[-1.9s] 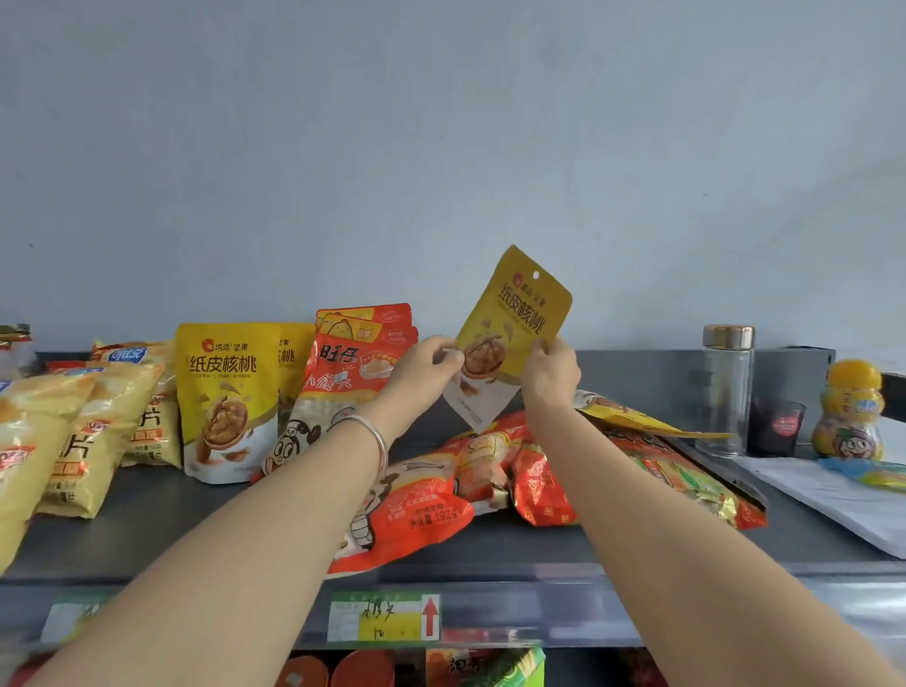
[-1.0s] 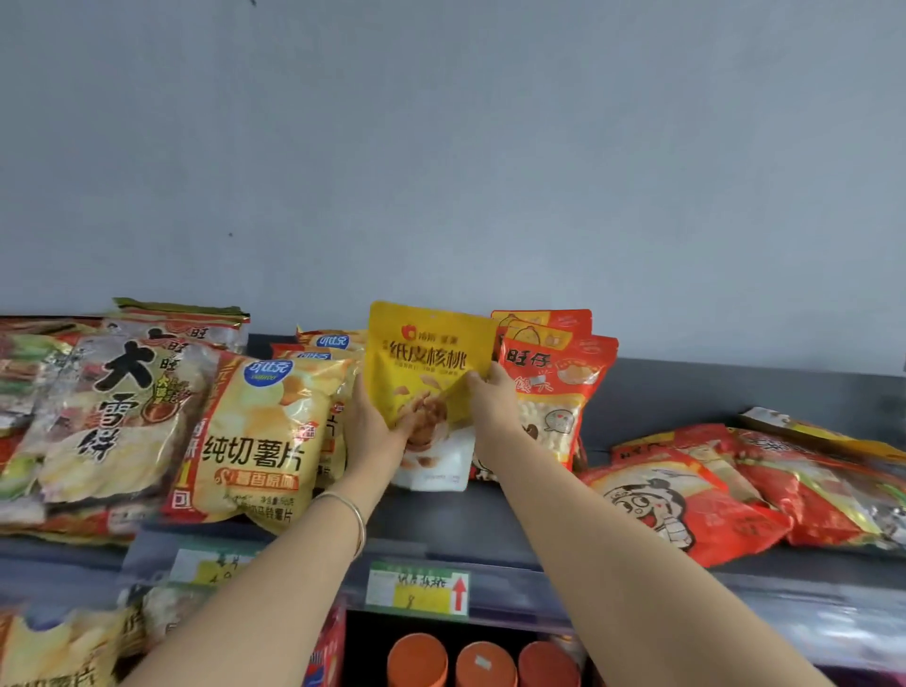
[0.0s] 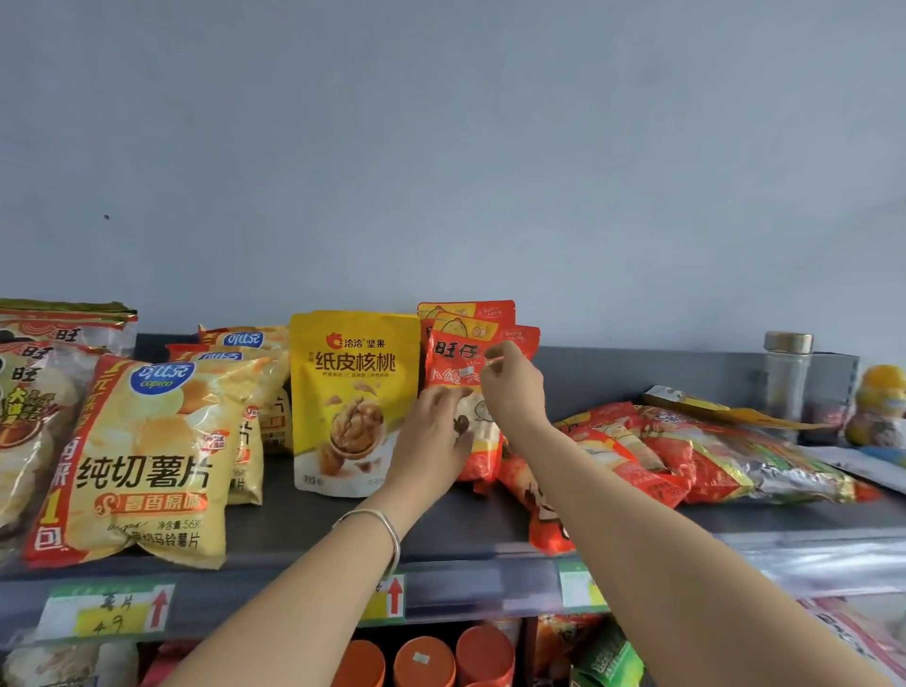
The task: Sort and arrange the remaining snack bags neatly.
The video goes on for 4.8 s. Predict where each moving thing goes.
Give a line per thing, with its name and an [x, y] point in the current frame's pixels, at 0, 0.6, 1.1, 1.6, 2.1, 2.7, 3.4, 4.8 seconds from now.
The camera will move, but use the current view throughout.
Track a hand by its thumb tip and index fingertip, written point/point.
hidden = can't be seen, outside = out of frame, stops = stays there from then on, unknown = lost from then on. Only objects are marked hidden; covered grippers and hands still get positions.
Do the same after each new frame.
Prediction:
red snack bag with panda-hat cartoon: [595, 489] [588, 492] [585, 489] [631, 423] [546, 377] [484, 433] [457, 427] [478, 410]
left hand: [470, 424]/[465, 380] [541, 442]/[537, 420] [537, 440]/[535, 431] [571, 397]/[552, 395] [553, 386]/[487, 340] [522, 444]/[472, 376] [506, 436]/[465, 386] [558, 433]/[539, 385]
right hand: [493, 365]/[488, 350] [548, 443]/[561, 432] [601, 429]/[604, 431] [637, 342]/[618, 335] [587, 323]/[574, 333] [537, 360]/[513, 381] [509, 393]/[510, 391] [587, 362]/[587, 360]

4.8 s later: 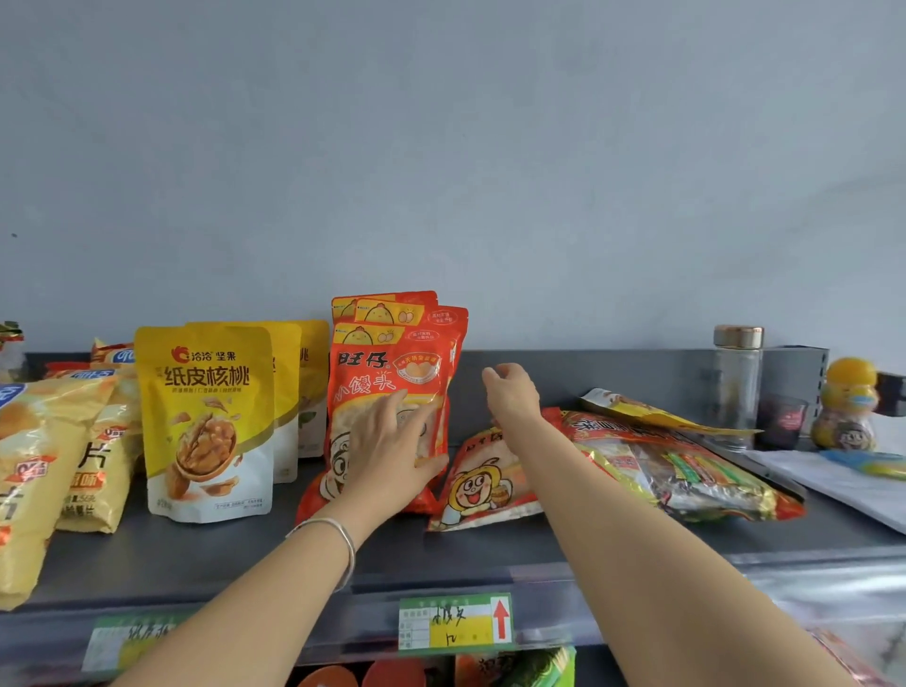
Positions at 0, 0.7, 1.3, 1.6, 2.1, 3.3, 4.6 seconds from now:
red snack bag with panda-hat cartoon: [382, 422] [363, 436] stops
red snack bag with bee cartoon: [493, 479] [504, 470] [520, 465] [546, 431] [476, 371] [380, 423] [387, 444]
left hand: [447, 446]/[432, 394] [548, 443]/[522, 417] [517, 441]/[508, 431] [514, 440]/[503, 411] [466, 391]/[422, 348] [401, 495]/[312, 390] [428, 477]/[432, 445]
right hand: [491, 367]/[501, 364] [570, 416]/[560, 427] [512, 425]/[535, 435] [544, 417]/[577, 381] [498, 354]/[542, 319] [391, 436]/[426, 406] [474, 393]/[498, 372]

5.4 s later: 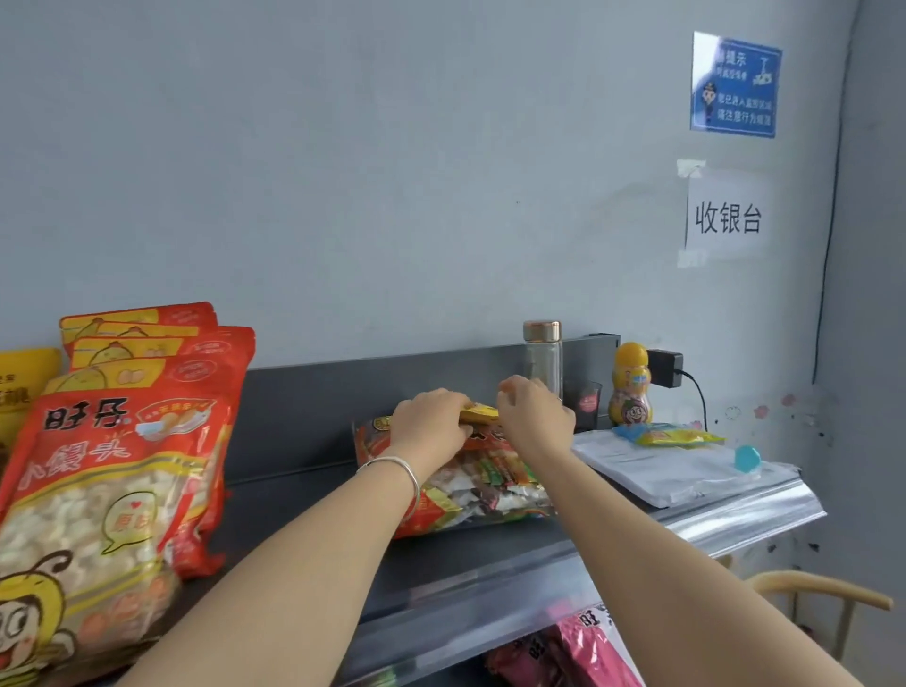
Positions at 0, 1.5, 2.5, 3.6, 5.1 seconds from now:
yellow walnut pouch: [480, 414] [381, 318] outside stops
large red rice cracker bag: [467, 482] [467, 482] [467, 482] [467, 482] [461, 456]
left hand: [470, 417]/[473, 396] [298, 331]/[269, 302] outside outside [427, 470]/[390, 431]
right hand: [509, 388]/[503, 383] [424, 329]/[400, 343] outside outside [475, 438]/[486, 423]

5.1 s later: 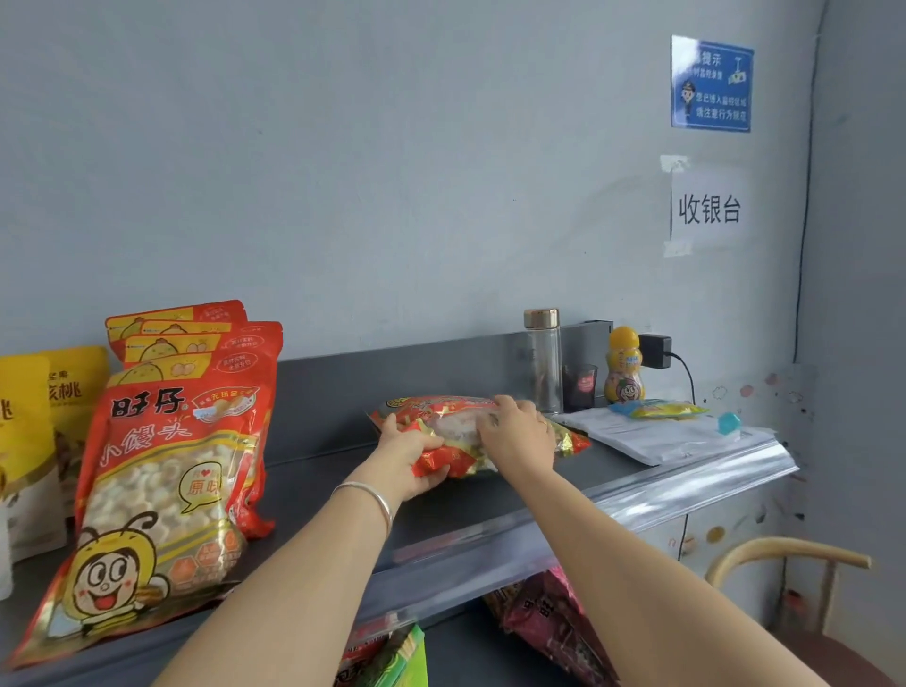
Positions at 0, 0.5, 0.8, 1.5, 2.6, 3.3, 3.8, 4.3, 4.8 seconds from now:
large red rice cracker bag: [474, 432] [483, 427] [506, 418] [338, 313] hidden hidden hidden hidden hidden
left hand: [447, 441]/[410, 411] [475, 431]/[442, 409] [455, 387]/[441, 393] [251, 291]/[188, 299] unknown
right hand: [488, 413]/[497, 401] [503, 384]/[513, 437] [511, 408]/[536, 426] [408, 341]/[368, 344] unknown

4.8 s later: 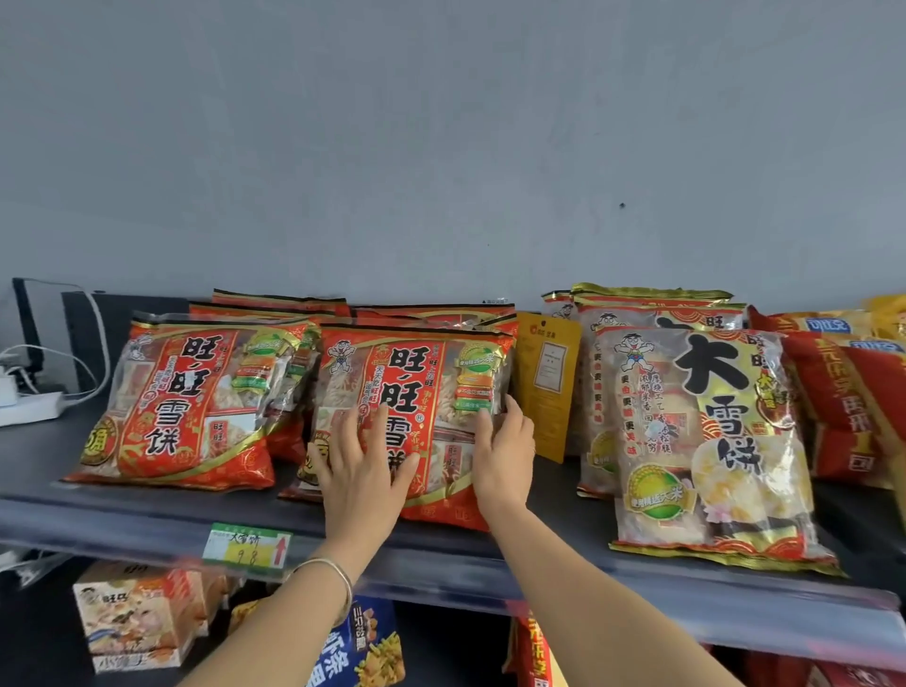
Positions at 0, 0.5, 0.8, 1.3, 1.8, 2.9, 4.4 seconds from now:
yellow walnut pouch: [545, 382] [545, 382] [542, 371] [540, 391] [558, 385] outside outside
left hand: [414, 448]/[379, 399] [507, 450]/[516, 400] [502, 457]/[507, 418] [509, 454]/[510, 414] [533, 427]/[535, 421] outside outside
right hand: [483, 408]/[509, 393] [547, 408]/[580, 382] [546, 409]/[575, 391] [533, 405]/[531, 412] [546, 398]/[545, 431] outside outside

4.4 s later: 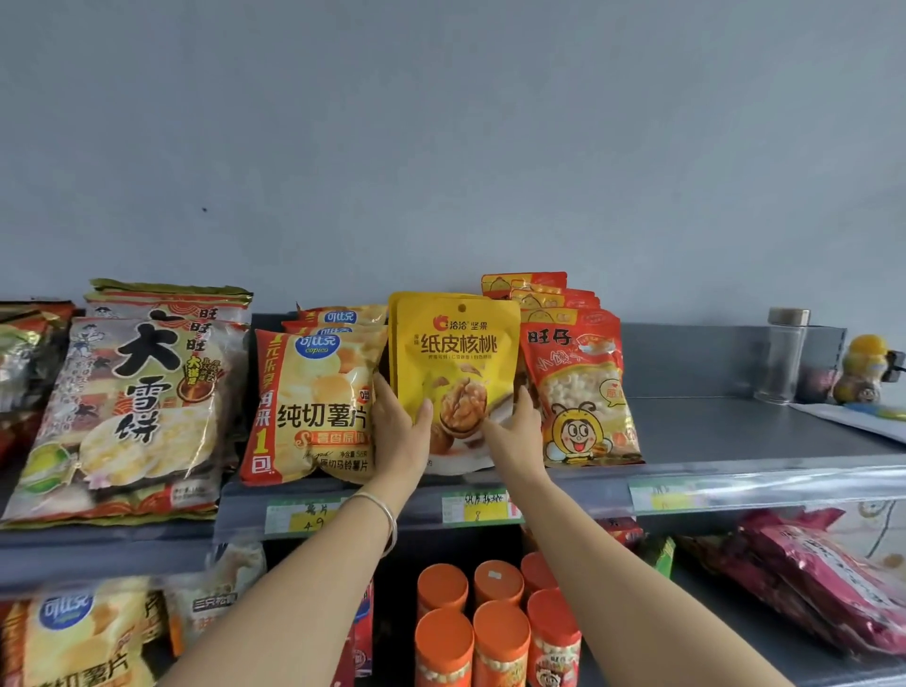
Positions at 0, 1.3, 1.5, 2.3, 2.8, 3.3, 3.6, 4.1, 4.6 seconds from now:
yellow walnut pouch: [439, 306] [439, 306] [439, 306] [439, 306] [439, 306] [446, 304] [453, 304] stops
left hand: [426, 397]/[373, 370] [408, 261]/[416, 267] [416, 274]/[424, 276] [436, 296]/[433, 299] [441, 278]/[441, 280] [438, 305]/[435, 307] [446, 304]/[443, 306] [462, 290]/[449, 298] [463, 300]/[463, 301]
right hand: [486, 419]/[522, 385] [472, 268]/[459, 268] [467, 273]/[455, 273] [457, 297]/[456, 297] [457, 277]/[456, 278] [465, 309]/[464, 308] [470, 306]/[467, 304] [461, 291]/[470, 298] [467, 300]/[468, 302]

